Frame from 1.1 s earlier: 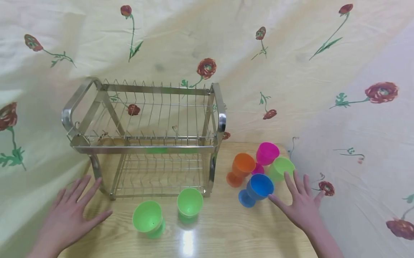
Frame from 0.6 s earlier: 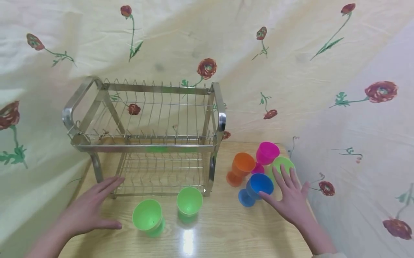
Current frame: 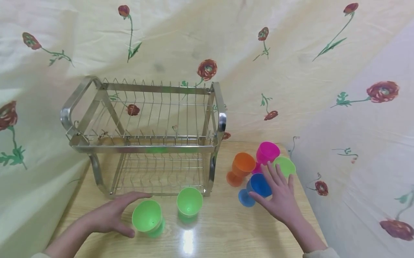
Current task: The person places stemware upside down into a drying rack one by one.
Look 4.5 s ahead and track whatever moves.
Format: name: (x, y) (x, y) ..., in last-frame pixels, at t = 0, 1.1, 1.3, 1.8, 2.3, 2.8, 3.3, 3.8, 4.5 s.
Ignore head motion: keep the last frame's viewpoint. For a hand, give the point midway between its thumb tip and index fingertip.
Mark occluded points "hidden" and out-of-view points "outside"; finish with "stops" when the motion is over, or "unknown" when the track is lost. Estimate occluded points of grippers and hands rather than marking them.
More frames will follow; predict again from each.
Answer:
green plastic goblet: (149, 218) (143, 213) (139, 207) (133, 190) (156, 182) (166, 177) (170, 177) (175, 184) (181, 184)
left hand: (150, 216) (148, 210) (142, 206) (127, 186) (148, 181) (157, 178) (161, 178) (161, 180) (174, 192)
right hand: (262, 179) (234, 185) (226, 186) (206, 189) (196, 186) (194, 184) (196, 183) (199, 185) (205, 185)

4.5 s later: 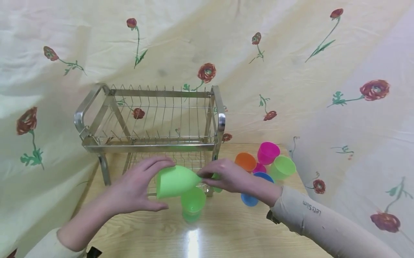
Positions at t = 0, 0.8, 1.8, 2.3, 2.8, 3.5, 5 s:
green plastic goblet: (184, 181) (184, 185) (192, 187) (207, 190) (212, 187) (214, 185) (224, 183)
left hand: (177, 187) (176, 190) (184, 195) (201, 199) (208, 197) (210, 196) (220, 198)
right hand: (206, 181) (205, 185) (225, 204) (229, 193) (226, 187) (228, 186) (233, 180)

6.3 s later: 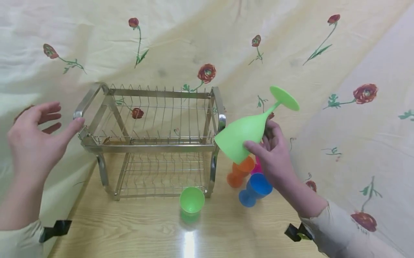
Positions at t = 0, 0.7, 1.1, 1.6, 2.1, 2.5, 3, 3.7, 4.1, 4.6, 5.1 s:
green plastic goblet: (249, 133) (217, 97) (199, 85) (185, 95) (183, 102) (187, 104) stops
left hand: (77, 111) (86, 114) (86, 114) (85, 114) (84, 114) (84, 114) (83, 114) (83, 115) (76, 116) (111, 164) (163, 185)
right hand: (259, 130) (227, 94) (205, 83) (190, 92) (187, 100) (191, 101) (192, 101) (204, 99) (230, 109) (255, 136) (248, 164)

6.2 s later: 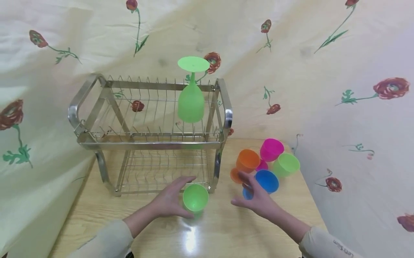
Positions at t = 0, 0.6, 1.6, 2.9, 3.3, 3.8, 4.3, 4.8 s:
green plastic goblet: (195, 199) (195, 199) (190, 195) (189, 185) (190, 185) (193, 190) (198, 192) (196, 191)
left hand: (201, 197) (204, 200) (200, 194) (195, 182) (194, 181) (192, 182) (193, 192) (192, 195)
right hand: (242, 186) (240, 186) (228, 198) (205, 195) (207, 196) (213, 196) (221, 195) (219, 192)

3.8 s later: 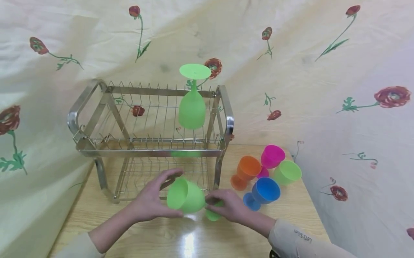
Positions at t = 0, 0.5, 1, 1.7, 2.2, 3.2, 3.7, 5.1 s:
green plastic goblet: (191, 199) (196, 201) (194, 201) (191, 199) (211, 203) (223, 191) (226, 189) (266, 132)
left hand: (190, 192) (190, 202) (189, 205) (185, 204) (203, 210) (218, 200) (221, 200) (65, 109)
right hand: (211, 206) (219, 205) (217, 202) (221, 206) (227, 213) (235, 190) (232, 187) (274, 129)

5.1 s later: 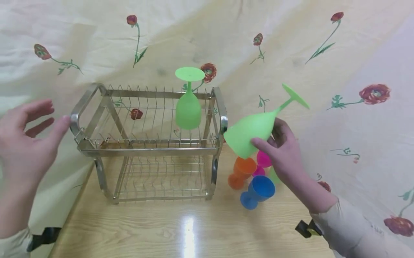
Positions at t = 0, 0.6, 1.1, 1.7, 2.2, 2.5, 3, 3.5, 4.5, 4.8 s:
green plastic goblet: (257, 130) (184, 94) (148, 101) (147, 98) (151, 103) stops
left hand: (68, 111) (78, 112) (82, 116) (81, 115) (81, 116) (81, 115) (80, 115) (81, 115) (73, 113) (62, 125)
right hand: (264, 127) (191, 94) (153, 100) (152, 97) (156, 101) (156, 100) (158, 102) (178, 110) (267, 156) (274, 170)

